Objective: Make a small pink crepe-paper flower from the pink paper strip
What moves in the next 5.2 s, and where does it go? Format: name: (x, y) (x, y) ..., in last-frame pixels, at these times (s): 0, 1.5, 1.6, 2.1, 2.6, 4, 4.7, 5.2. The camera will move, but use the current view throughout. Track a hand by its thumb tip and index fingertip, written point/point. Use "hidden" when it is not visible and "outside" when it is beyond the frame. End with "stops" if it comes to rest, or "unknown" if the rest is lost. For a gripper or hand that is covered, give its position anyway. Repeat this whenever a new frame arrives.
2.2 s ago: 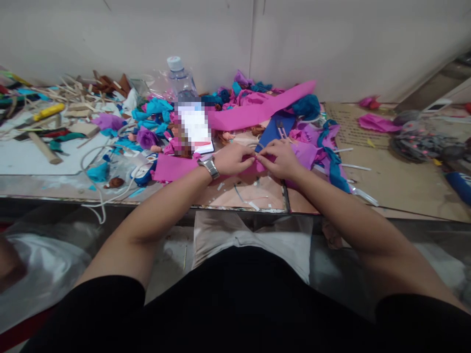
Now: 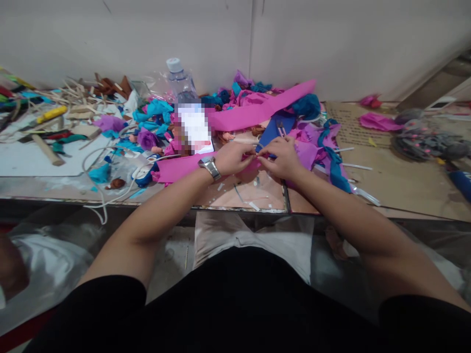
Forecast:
pink crepe-paper strip: (221, 170) (221, 168) (221, 168) (223, 170) (225, 177) stops
left hand: (252, 158)/(254, 158) (253, 158)/(255, 159) (253, 158)/(255, 159) (242, 150)/(246, 151) (250, 161)/(249, 166) (253, 159)/(246, 166) (252, 155)/(248, 163) (253, 163)/(245, 168)
right hand: (257, 158)/(258, 159) (258, 159)/(259, 159) (258, 158)/(259, 159) (262, 156)/(263, 156) (258, 160)/(259, 160) (256, 160)/(255, 158) (255, 162)/(256, 162) (272, 138)/(267, 136)

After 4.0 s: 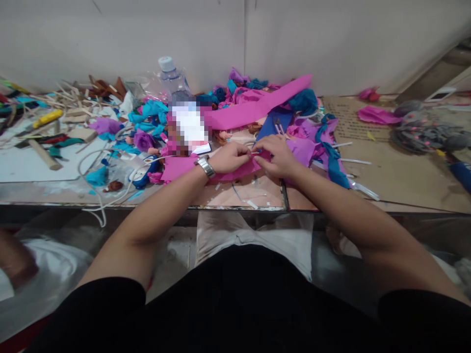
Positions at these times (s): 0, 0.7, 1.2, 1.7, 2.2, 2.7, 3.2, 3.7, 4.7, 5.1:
left hand: (250, 157)/(243, 164) (249, 153)/(245, 161) (250, 162)/(243, 166) (251, 159)/(246, 166) (247, 161)/(249, 165) (246, 157)/(246, 164) (240, 159)/(246, 164) (255, 154)/(245, 163) (253, 153)/(252, 157) (253, 154)/(255, 157)
right hand: (254, 158)/(252, 156) (253, 160)/(253, 160) (269, 135)/(264, 133) (252, 156)/(254, 159) (252, 157)/(252, 158) (253, 157)/(250, 158) (255, 155)/(252, 159) (253, 155)/(251, 157) (256, 153)/(255, 153) (258, 155)/(256, 156)

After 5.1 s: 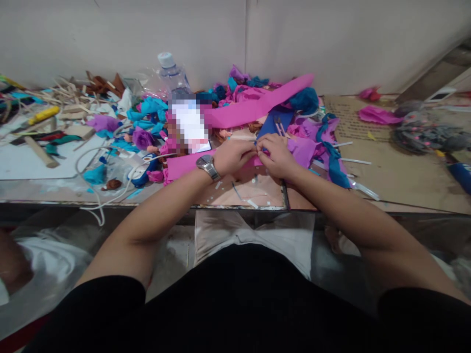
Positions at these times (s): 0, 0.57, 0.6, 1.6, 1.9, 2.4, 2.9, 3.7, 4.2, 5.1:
left hand: (254, 153)/(256, 156) (254, 154)/(251, 158) (254, 154)/(251, 159) (249, 153)/(247, 159) (251, 157)/(250, 162) (245, 158)/(248, 162) (252, 153)/(246, 159) (255, 153)/(249, 158) (254, 154)/(250, 158) (250, 157)/(252, 158)

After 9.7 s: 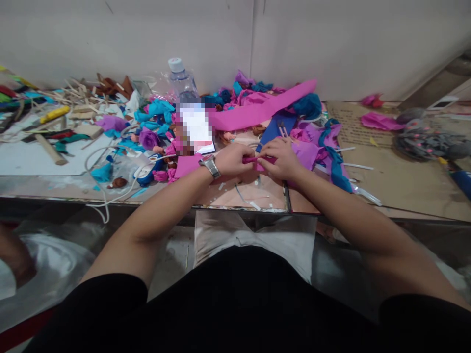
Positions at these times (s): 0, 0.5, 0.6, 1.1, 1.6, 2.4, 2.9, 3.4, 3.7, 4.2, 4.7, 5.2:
left hand: (253, 164)/(245, 166) (254, 160)/(252, 165) (255, 160)/(252, 165) (255, 159)/(253, 163) (249, 161)/(252, 164) (253, 159)/(249, 164) (258, 156)/(249, 164) (259, 156)/(254, 162) stops

